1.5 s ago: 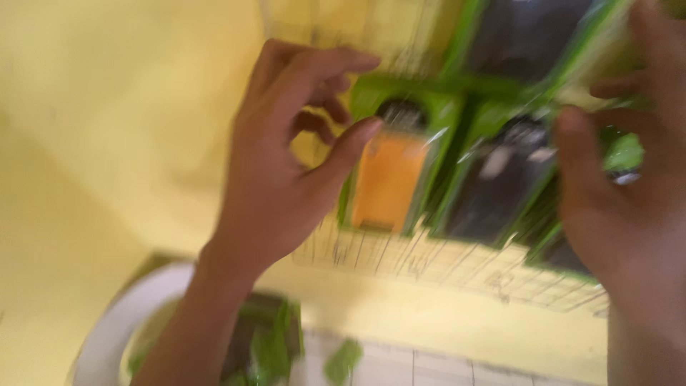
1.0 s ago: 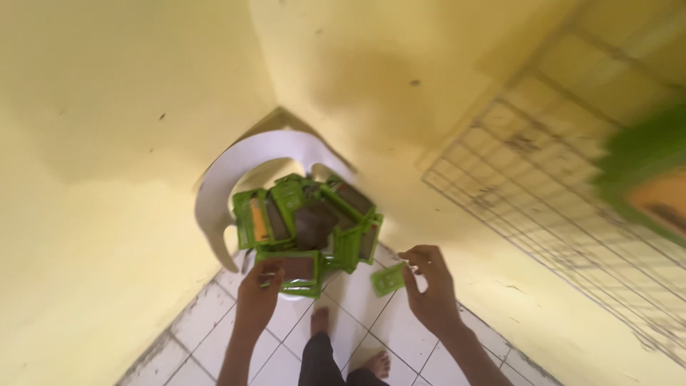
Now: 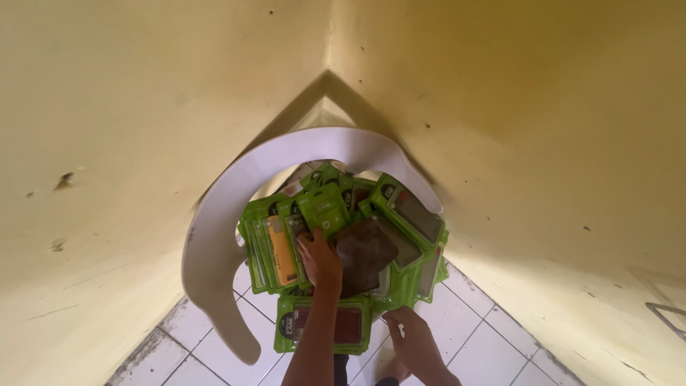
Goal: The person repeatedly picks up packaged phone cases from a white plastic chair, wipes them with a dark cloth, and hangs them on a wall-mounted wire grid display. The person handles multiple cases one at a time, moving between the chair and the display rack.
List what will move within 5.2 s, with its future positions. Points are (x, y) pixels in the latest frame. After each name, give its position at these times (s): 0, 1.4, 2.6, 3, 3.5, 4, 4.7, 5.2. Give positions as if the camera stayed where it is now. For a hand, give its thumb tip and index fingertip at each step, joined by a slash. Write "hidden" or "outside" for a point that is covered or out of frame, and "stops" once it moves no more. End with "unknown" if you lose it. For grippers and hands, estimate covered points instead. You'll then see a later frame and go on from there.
dark cloth: (362, 254) (357, 241) outside outside outside outside outside outside
packaged clear case with red tab: (325, 212) (288, 291) outside outside outside outside outside outside
left hand: (328, 244)/(317, 231) (269, 303)/(263, 292) outside/(521, 336) (446, 332)/(520, 289) (489, 358)/(472, 295) (413, 384)/(483, 312) (413, 372)/(478, 339) (362, 324)/(456, 307)
right hand: (389, 321)/(385, 316) (365, 249)/(366, 234) outside outside outside outside outside outside

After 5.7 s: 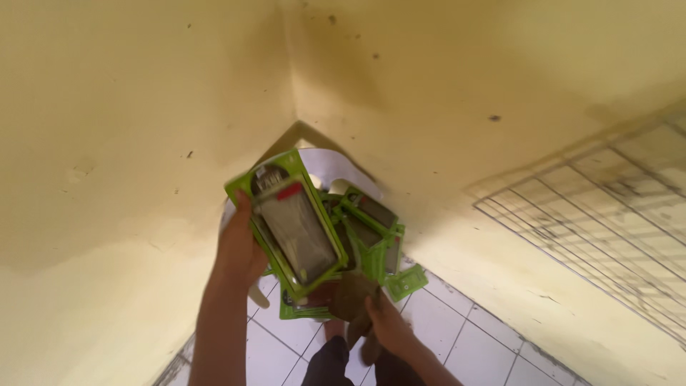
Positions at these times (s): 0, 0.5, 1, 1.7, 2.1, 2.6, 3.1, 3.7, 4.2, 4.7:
dark cloth: (357, 306) (340, 245) (324, 250) stops
packaged clear case with red tab: (289, 225) (305, 303) (328, 315) outside outside hidden hidden hidden hidden hidden
left hand: (238, 195)/(269, 185) (270, 280)/(295, 279) (287, 286)/(312, 289) (577, 340)/(563, 342) outside unknown
right hand: (367, 297)/(374, 284) (353, 252)/(359, 244) (347, 275)/(344, 275) outside outside unknown

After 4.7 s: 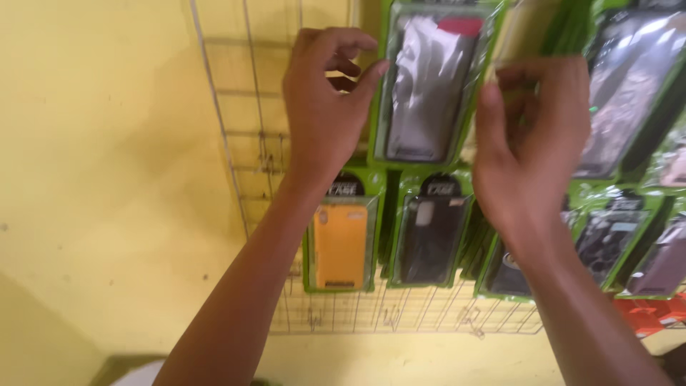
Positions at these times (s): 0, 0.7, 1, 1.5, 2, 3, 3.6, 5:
left hand: (388, 61)/(374, 38) outside outside outside outside outside outside outside
right hand: (485, 87)/(504, 83) outside outside outside outside outside outside outside

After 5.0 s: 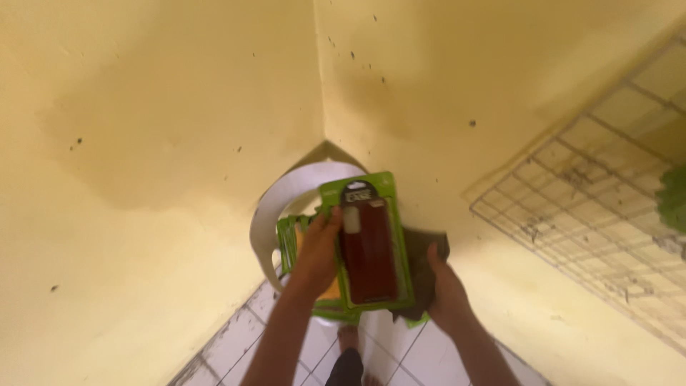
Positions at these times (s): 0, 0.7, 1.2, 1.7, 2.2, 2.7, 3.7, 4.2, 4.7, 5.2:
dark cloth: (424, 270) (371, 332) (292, 306) (296, 301) (308, 362) (356, 358) (343, 286) stops
packaged maroon phone case: (368, 244) (314, 311) (314, 339) (315, 338) (315, 287) (299, 312) (386, 321) outside outside hidden
left hand: (333, 206)/(353, 204) (284, 275)/(314, 268) (279, 276)/(313, 263) (255, 262)/(309, 253) (265, 242)/(313, 242) (287, 278)/(298, 276) (370, 308)/(378, 297) outside/(604, 354) outside unknown
right hand: (438, 252)/(417, 254) (389, 308)/(376, 320) (281, 340)/(269, 291) (277, 323)/(261, 274) outside/(279, 351) (364, 340)/(365, 324) (390, 337)/(391, 318) outside unknown

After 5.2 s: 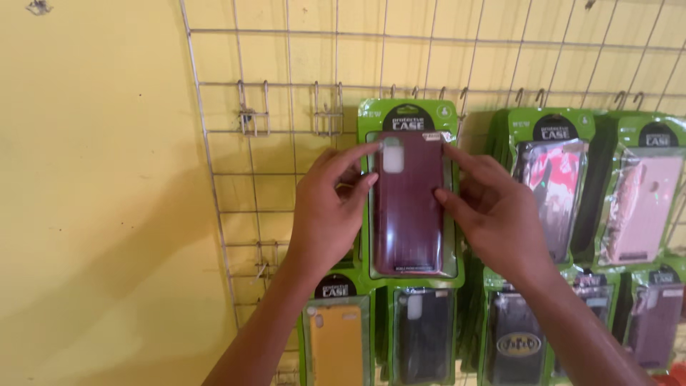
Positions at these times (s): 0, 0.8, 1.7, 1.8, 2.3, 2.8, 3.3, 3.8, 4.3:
left hand: (377, 182)/(379, 151) (363, 206)/(355, 174) outside outside outside outside outside outside outside
right hand: (440, 196)/(445, 144) (423, 229)/(435, 170) outside outside outside outside outside outside outside

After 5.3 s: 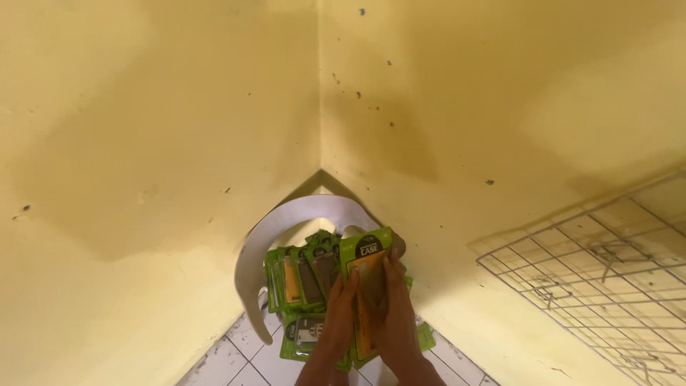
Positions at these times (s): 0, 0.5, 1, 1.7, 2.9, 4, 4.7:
dark cloth: (381, 281) (402, 259) (384, 266) (415, 289) (376, 266) (419, 296) (362, 315)
packaged orange phone case: (370, 292) (382, 309) (351, 247) (361, 255) (373, 318) (357, 260) (295, 343)
left hand: (352, 273)/(362, 264) (370, 274)/(384, 257) (320, 233)/(347, 225) (329, 223)/(344, 226) (340, 261)/(366, 245) (323, 251)/(341, 245) (286, 336)/(284, 334)
right hand: (368, 301)/(387, 259) (372, 259)/(404, 215) (344, 315)/(343, 265) (429, 275)/(405, 272) (350, 284)/(340, 236) (387, 294)/(395, 276) (355, 312)/(365, 299)

